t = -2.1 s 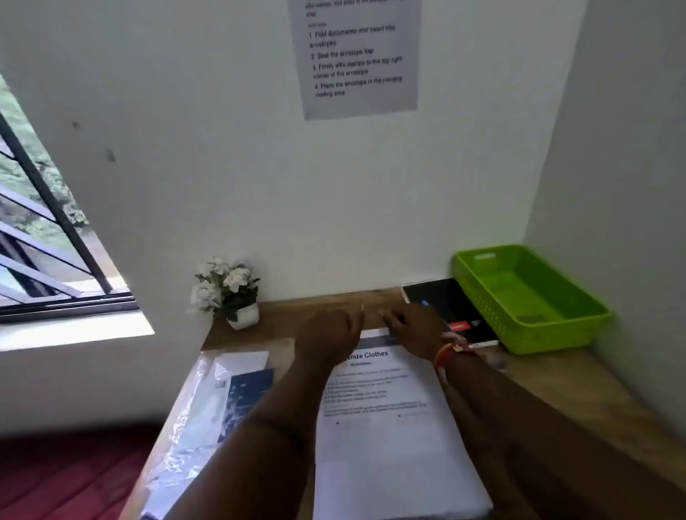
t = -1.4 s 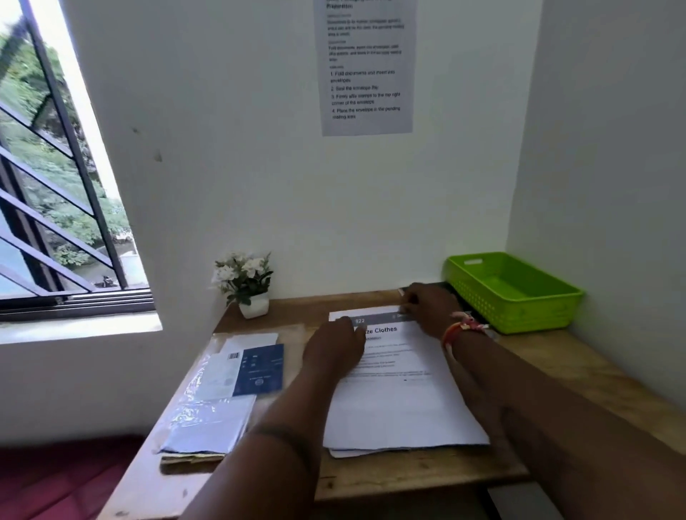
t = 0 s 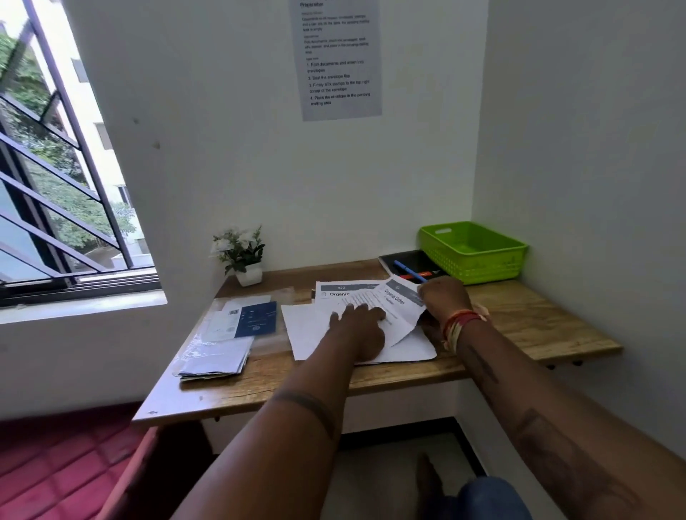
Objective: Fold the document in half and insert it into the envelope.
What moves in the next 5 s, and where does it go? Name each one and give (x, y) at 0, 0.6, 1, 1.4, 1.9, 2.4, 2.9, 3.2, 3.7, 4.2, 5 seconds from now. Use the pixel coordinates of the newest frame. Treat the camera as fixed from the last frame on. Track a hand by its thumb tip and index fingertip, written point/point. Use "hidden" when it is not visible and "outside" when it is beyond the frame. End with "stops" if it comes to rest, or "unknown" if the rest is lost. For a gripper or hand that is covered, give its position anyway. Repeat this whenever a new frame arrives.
left hand: (380, 325)/(383, 310) (362, 307)/(371, 303) (378, 312)/(379, 297) stops
right hand: (424, 286)/(417, 285) (392, 320)/(389, 319) (390, 319)/(391, 316) (381, 305)/(393, 305) (387, 313)/(395, 309) (394, 324)/(399, 315) (406, 338)/(404, 320) (406, 318)/(397, 312) (394, 307)/(388, 302) (392, 299)/(382, 294) (390, 291)/(392, 297)

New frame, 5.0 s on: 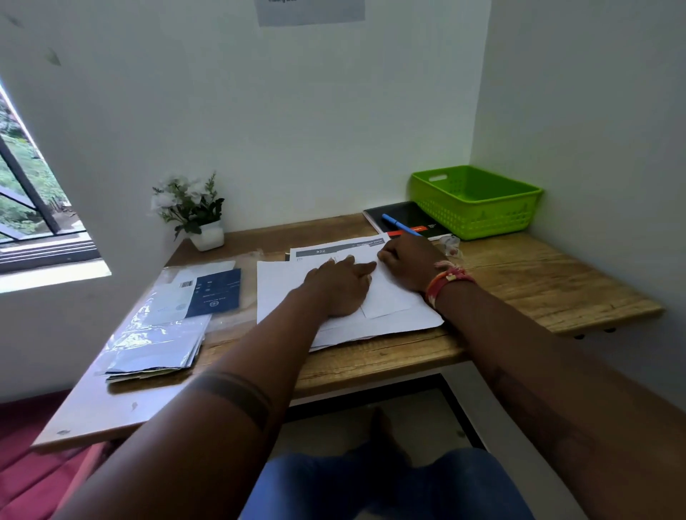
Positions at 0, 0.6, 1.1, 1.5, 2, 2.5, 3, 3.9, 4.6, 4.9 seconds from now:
white printed document sheet: (329, 289) (334, 286) (335, 285) (334, 285) (335, 286) (335, 285) (335, 284) (354, 280) (341, 285) (340, 289)
left hand: (370, 274)/(373, 260) (375, 262)/(371, 254) (361, 265)/(370, 252) (365, 263)/(365, 251) (366, 264)/(361, 254) (361, 264)/(361, 254) (376, 263)/(363, 260) (390, 266)/(372, 249) (349, 244)/(337, 230) (345, 254)/(333, 230)
right hand: (381, 251)/(383, 257) (380, 250)/(394, 247) (369, 251)/(386, 256) (373, 260)/(387, 247) (380, 257)/(399, 248) (373, 259)/(395, 265) (378, 253)/(396, 258) (382, 252)/(403, 256) (358, 258)/(361, 265) (360, 274)/(356, 276)

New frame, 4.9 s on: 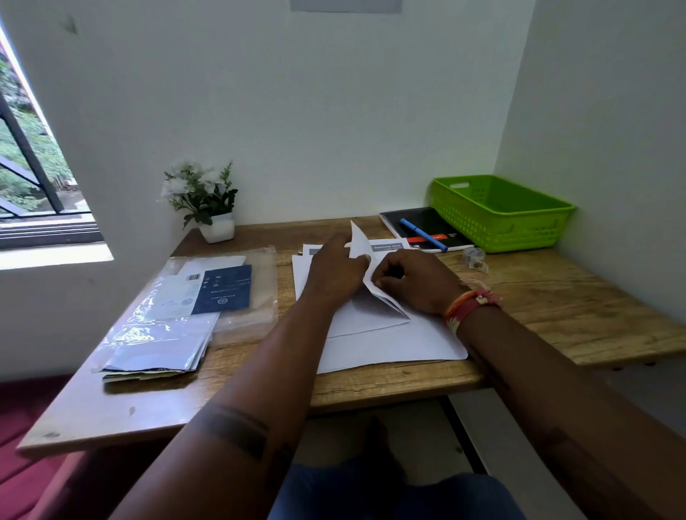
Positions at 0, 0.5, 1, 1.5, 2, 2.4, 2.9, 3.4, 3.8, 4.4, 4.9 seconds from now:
left hand: (366, 258)/(354, 232) (362, 272)/(360, 244) (369, 268)/(378, 264) stops
right hand: (380, 281)/(376, 283) (378, 279)/(377, 280) (384, 276)/(383, 278) (377, 270)/(394, 277) (383, 276)/(401, 279) (391, 289)/(407, 285) (402, 310)/(411, 294) (411, 296)/(398, 284) (411, 281)/(388, 274) (409, 265)/(379, 258) (397, 260)/(376, 246)

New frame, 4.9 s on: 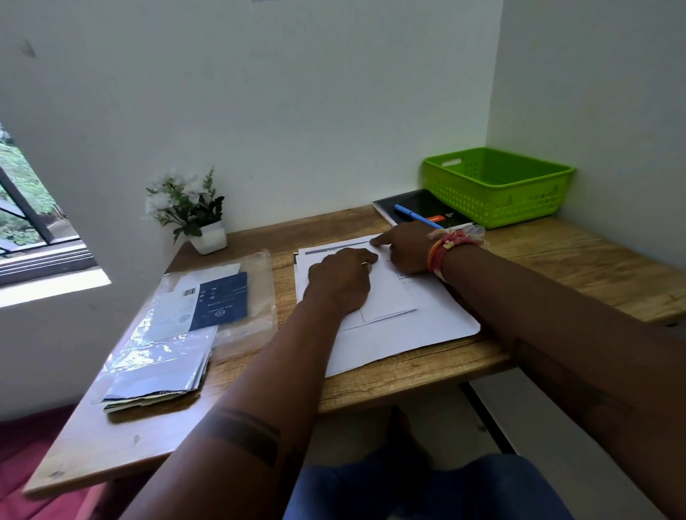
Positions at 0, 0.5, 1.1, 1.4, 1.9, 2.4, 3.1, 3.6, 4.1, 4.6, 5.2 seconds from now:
white printed document sheet: (369, 285) (368, 285) (370, 289) (372, 285) (381, 278) (373, 272) (354, 282) (357, 286) stops
left hand: (365, 261)/(376, 252) (364, 260)/(367, 248) (374, 263)/(369, 244) (378, 263)/(372, 245) (383, 266)/(384, 255) (364, 256)/(363, 240) (339, 244)/(326, 224) (346, 262)/(357, 248) (343, 266)/(361, 250) stops
right hand: (394, 249)/(372, 237) (377, 240)/(368, 223) (374, 241)/(366, 220) (378, 252)/(378, 226) (390, 245)/(395, 218) (378, 235)/(373, 229) (366, 270)/(364, 268) (366, 270)/(366, 269) (362, 263)/(376, 258) (373, 291)/(381, 273) (387, 311)/(382, 287)

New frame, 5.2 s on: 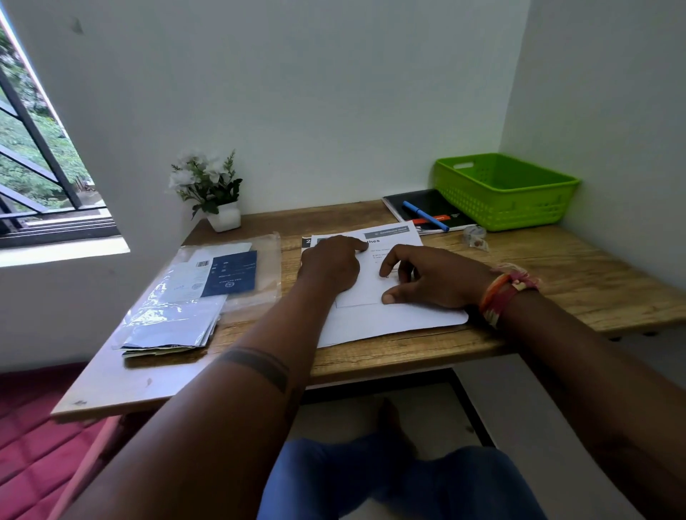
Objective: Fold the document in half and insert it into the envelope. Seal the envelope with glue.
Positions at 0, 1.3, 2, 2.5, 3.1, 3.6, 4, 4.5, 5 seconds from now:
long white envelope: (179, 313) (179, 313) (179, 313) (179, 313) (193, 318) (173, 316) (162, 282) (132, 286) (202, 269)
left hand: (345, 252)/(364, 240) (346, 250)/(355, 238) (346, 250)/(354, 239) (344, 236)/(354, 234) (153, 325)/(175, 312) (124, 347)/(147, 317) (89, 271)/(70, 278) (27, 89)/(73, 99) (275, 221)/(272, 177)
right hand: (382, 295)/(381, 274) (374, 239)/(365, 234) (379, 288)/(372, 248) (373, 262)/(374, 241) (192, 343)/(202, 310) (176, 328)/(185, 324) (126, 249)/(145, 254) (118, 78)/(106, 30) (291, 222)/(295, 229)

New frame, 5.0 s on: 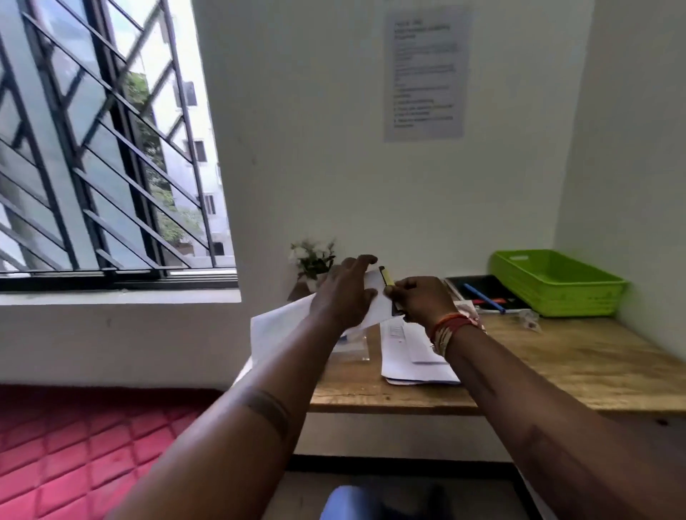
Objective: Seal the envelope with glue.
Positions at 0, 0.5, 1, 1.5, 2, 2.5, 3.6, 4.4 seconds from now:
white printed document sheet: (421, 342) (421, 342) (422, 329) (456, 307) (482, 296) (479, 289) (464, 293) (454, 299)
long white envelope: (316, 318) (349, 341) (354, 342) (354, 342) (365, 338) (372, 338) stops
left hand: (374, 291)/(375, 262) (402, 337)/(413, 323) (418, 332)/(414, 314) (434, 341)/(422, 319) (449, 337)/(431, 319) (458, 338)/(441, 317) (459, 330)/(437, 308) (459, 329)/(438, 309)
right hand: (385, 293)/(388, 298) (438, 305)/(441, 313) (425, 315)/(431, 315) (470, 301)/(454, 295) (476, 298)/(484, 284) (471, 294)/(473, 280) (444, 298)/(445, 310) (459, 300)/(458, 300)

